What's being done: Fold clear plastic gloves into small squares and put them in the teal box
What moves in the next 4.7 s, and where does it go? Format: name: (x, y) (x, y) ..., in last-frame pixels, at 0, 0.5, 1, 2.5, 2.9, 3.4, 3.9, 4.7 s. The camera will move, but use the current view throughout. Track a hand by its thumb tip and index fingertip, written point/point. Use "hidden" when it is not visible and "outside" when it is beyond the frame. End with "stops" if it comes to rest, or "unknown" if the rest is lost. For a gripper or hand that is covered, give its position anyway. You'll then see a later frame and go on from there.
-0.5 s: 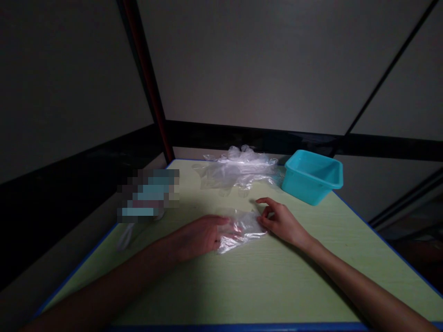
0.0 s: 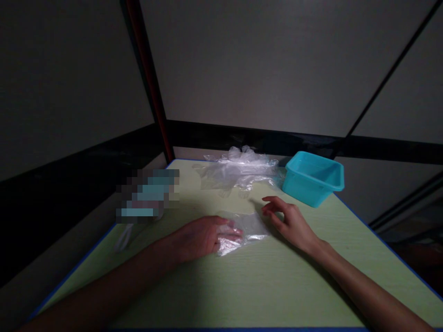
left hand: (226, 234)/(238, 230) (226, 229)/(235, 226) (228, 229)/(239, 227) (221, 227)/(234, 226) (201, 229)/(211, 227) (257, 239)/(252, 210) (258, 257)/(251, 218) (246, 257)/(244, 223)
right hand: (270, 215)/(261, 202) (268, 216)/(261, 211) (259, 251)/(251, 213) (250, 243)/(246, 209) (250, 243)/(246, 209) (249, 245)/(246, 209) (250, 247)/(246, 210) (252, 243)/(247, 208)

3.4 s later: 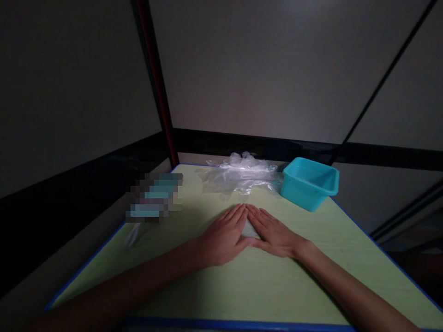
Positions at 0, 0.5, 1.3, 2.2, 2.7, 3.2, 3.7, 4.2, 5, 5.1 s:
left hand: (253, 240)/(250, 212) (254, 257)/(249, 220) (244, 257)/(243, 225) (242, 257)/(245, 225) (240, 255)/(245, 225) (228, 251)/(245, 227) (231, 253)/(246, 246) (232, 255)/(246, 247) (232, 242)/(241, 241) (229, 233)/(237, 234)
right hand: (247, 246)/(244, 212) (247, 247)/(244, 213) (249, 244)/(246, 211) (263, 235)/(253, 210) (263, 236)/(253, 213) (257, 215)/(255, 213) (258, 214)/(256, 213) (257, 214)/(256, 213) (258, 211)/(259, 211) (260, 210)/(261, 209)

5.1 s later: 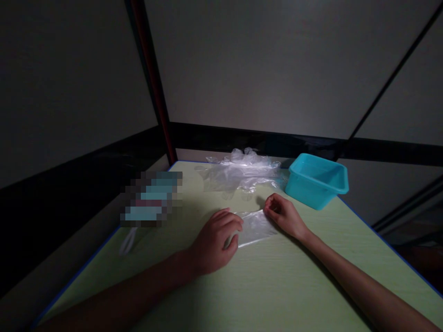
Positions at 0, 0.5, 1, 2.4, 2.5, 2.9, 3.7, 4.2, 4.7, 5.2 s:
clear plastic glove: (252, 228) (267, 210) (258, 216) (249, 220) stops
left hand: (235, 236)/(244, 237) (228, 224)/(234, 225) (227, 224)/(235, 225) (243, 274)/(264, 240) (243, 277)/(264, 240) (243, 279)/(264, 243) (243, 280)/(264, 247) (252, 288)/(269, 253) (255, 290)/(268, 251) unknown
right hand: (266, 209)/(267, 209) (282, 202)/(286, 198) (278, 216)/(285, 210) (267, 242)/(277, 234) (267, 242)/(277, 235) (270, 243)/(276, 241) (273, 246)/(271, 253) (273, 245)/(276, 254) (275, 245)/(276, 255) (273, 243)/(276, 248)

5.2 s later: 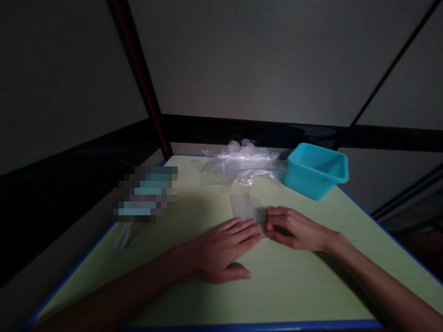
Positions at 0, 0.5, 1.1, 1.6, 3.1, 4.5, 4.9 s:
clear plastic glove: (248, 213) (247, 213) (247, 212) (247, 213) (248, 218) (244, 221) (245, 222)
right hand: (271, 235)/(273, 240) (264, 234)/(270, 233) (264, 234)/(271, 233) (264, 236)/(273, 233) (263, 240)/(277, 228) (251, 235)/(242, 208) (251, 236)/(242, 208)

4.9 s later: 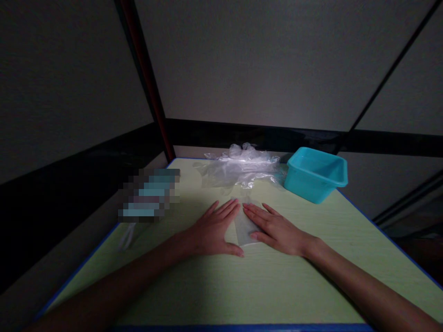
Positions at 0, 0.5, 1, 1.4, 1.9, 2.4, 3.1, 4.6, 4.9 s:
left hand: (242, 257)/(241, 206) (241, 239)/(241, 206) (241, 245)/(241, 203) (236, 250)/(238, 203) (240, 250)/(244, 220) (241, 246)/(245, 219) (241, 247)/(245, 218) (239, 238)/(252, 224) (242, 253)/(254, 226)

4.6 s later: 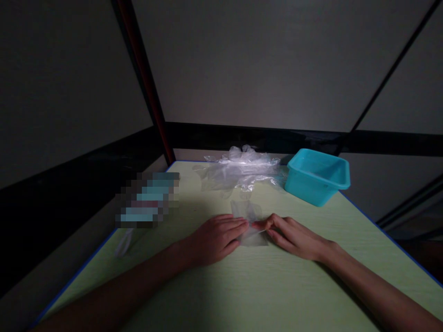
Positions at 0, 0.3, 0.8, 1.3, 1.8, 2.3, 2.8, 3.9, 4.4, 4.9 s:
left hand: (239, 243)/(252, 229) (241, 259)/(254, 231) (243, 275)/(263, 241) (243, 278)/(263, 247) unknown
right hand: (269, 233)/(264, 233) (276, 243)/(263, 245) (273, 243)/(272, 248) (271, 246)/(278, 251) (269, 244)/(278, 250) (271, 240)/(269, 244) (270, 236)/(268, 238) (266, 245)/(255, 238) (255, 216)/(265, 224) (254, 213)/(258, 208)

